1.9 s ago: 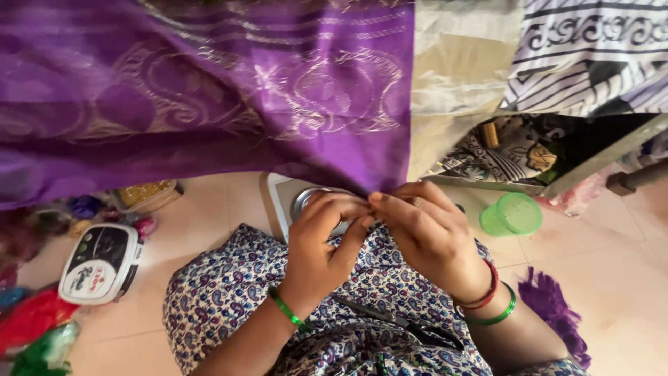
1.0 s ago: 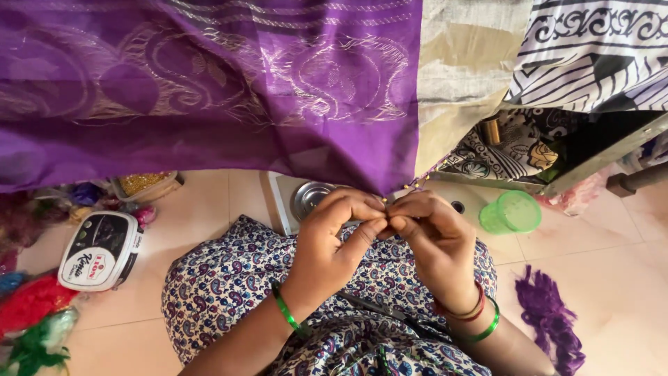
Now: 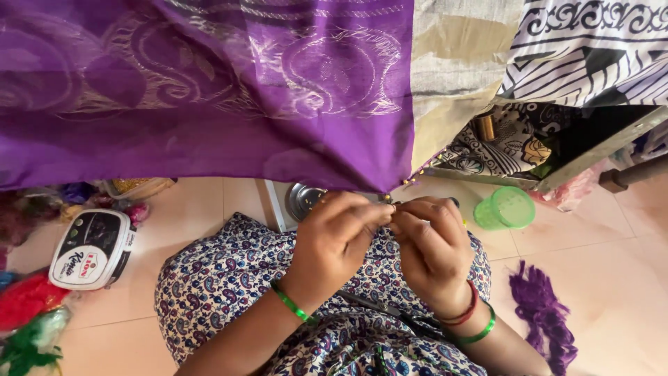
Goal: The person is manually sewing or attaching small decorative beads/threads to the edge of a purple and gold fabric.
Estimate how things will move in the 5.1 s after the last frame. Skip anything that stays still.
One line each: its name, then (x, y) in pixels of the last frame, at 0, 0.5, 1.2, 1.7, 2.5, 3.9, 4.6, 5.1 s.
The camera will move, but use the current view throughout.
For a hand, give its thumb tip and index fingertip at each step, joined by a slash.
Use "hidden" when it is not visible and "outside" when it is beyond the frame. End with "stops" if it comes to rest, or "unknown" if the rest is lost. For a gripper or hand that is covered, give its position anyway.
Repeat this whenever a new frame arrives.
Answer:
purple and gold fabric: (254, 92) (264, 84) (248, 83) (252, 92) (251, 91) (267, 91) stops
needle with thread: (395, 209) (381, 204) (365, 197) (376, 208) (365, 199) (378, 208) (377, 211) (385, 221)
left hand: (381, 219)/(386, 207) (381, 222)/(378, 213) (367, 205)/(361, 196) (364, 217)/(363, 212) (359, 207)/(354, 201) (374, 214)/(375, 209) (371, 214)/(368, 211) (373, 210)/(368, 208)
right hand: (398, 224)/(397, 215) (397, 211)/(396, 193) (379, 199)/(379, 190) (391, 213)/(395, 198) (379, 204)/(371, 190) (389, 213)/(389, 202) (389, 214)/(383, 203) (397, 227)/(394, 221)

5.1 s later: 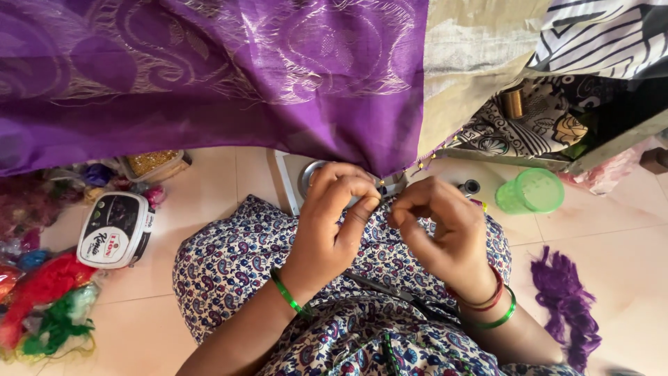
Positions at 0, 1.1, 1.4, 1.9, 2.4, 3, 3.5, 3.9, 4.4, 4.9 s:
purple and gold fabric: (263, 75) (259, 60) (268, 55) (281, 52) (251, 64) (272, 57) stops
black-handled scissors: (407, 300) (407, 300) (407, 300) (451, 326) (460, 269) (431, 239) (412, 295) stops
needle with thread: (388, 209) (377, 194) (418, 281) hidden hidden hidden (429, 241) (401, 248) (410, 231) (401, 248)
left hand: (376, 197)/(371, 195) (364, 184)/(367, 186) (363, 170)/(364, 171) (366, 165)/(366, 169) (369, 176)/(366, 176) (347, 184)/(344, 183) (400, 225)/(402, 228) (217, 212)/(210, 207) (144, 284)/(140, 278) (333, 188)/(335, 182)
right hand: (402, 216)/(399, 209) (412, 188)/(401, 185) (423, 293)/(418, 286) (484, 352)/(478, 338) (452, 311)/(472, 306) (439, 292)/(462, 276) (438, 265)/(429, 246) (407, 253)/(405, 250) (418, 237)/(415, 233) (407, 257)/(405, 251)

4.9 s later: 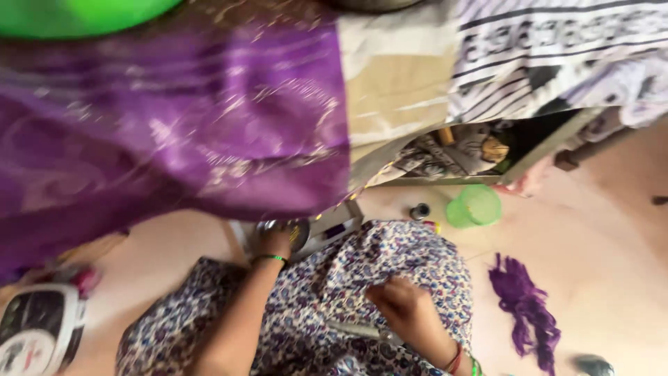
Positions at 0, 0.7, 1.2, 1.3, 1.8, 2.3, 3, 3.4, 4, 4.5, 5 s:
purple and gold fabric: (209, 125) (209, 125) (209, 125) (209, 125) (209, 125) (209, 125) (185, 147) (176, 151) (172, 166) (182, 155) (179, 164)
needle with thread: (367, 291) (351, 289) (337, 281) (332, 289) (321, 300) (328, 308) (344, 252) (327, 242) (319, 249) (321, 258) (360, 232)
small gold bead: hidden hidden (321, 271) (316, 276) (315, 290) hidden hidden hidden hidden hidden hidden
left hand: (292, 229)/(293, 223) (292, 219)/(286, 209) (315, 275)/(319, 264) (311, 283)/(316, 269) (305, 293)/(314, 281) (321, 309)/(330, 300) (314, 229)/(315, 234) (304, 238)/(304, 246) (307, 246)/(310, 257) (312, 246)/(313, 255) (311, 251)/(309, 265)
right hand: (375, 300)/(372, 294) (357, 303)/(354, 291) (352, 287)/(346, 275) (348, 291)/(340, 285) (334, 307)/(326, 295) (332, 318)/(326, 294) (367, 253)/(359, 247) (325, 241)/(322, 235) (323, 255)/(331, 248) (329, 254)/(331, 254) (380, 241)/(382, 220)

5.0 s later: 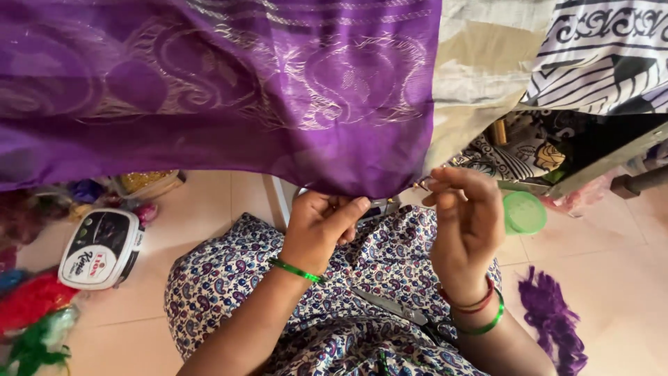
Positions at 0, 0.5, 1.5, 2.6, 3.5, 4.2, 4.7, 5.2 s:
needle with thread: (420, 185) (375, 193) (526, 269) (521, 280) (383, 216) (359, 230) (360, 230) (354, 236)
small gold bead: hidden hidden hidden hidden (342, 215) (352, 235) (355, 235) (354, 224)
left hand: (363, 202)/(359, 216) (360, 200)/(360, 209) (360, 188)/(366, 186) (368, 188)/(373, 192) (335, 223)/(332, 217) (346, 244)/(341, 243) (348, 245)/(342, 244) (354, 240)/(353, 235)
right hand: (437, 196)/(443, 175) (386, 200)/(383, 191) (540, 277)/(544, 278) (542, 295)/(541, 296) (403, 228)/(397, 221) (381, 229)/(368, 219) (381, 235)/(366, 224) (371, 246)/(357, 238)

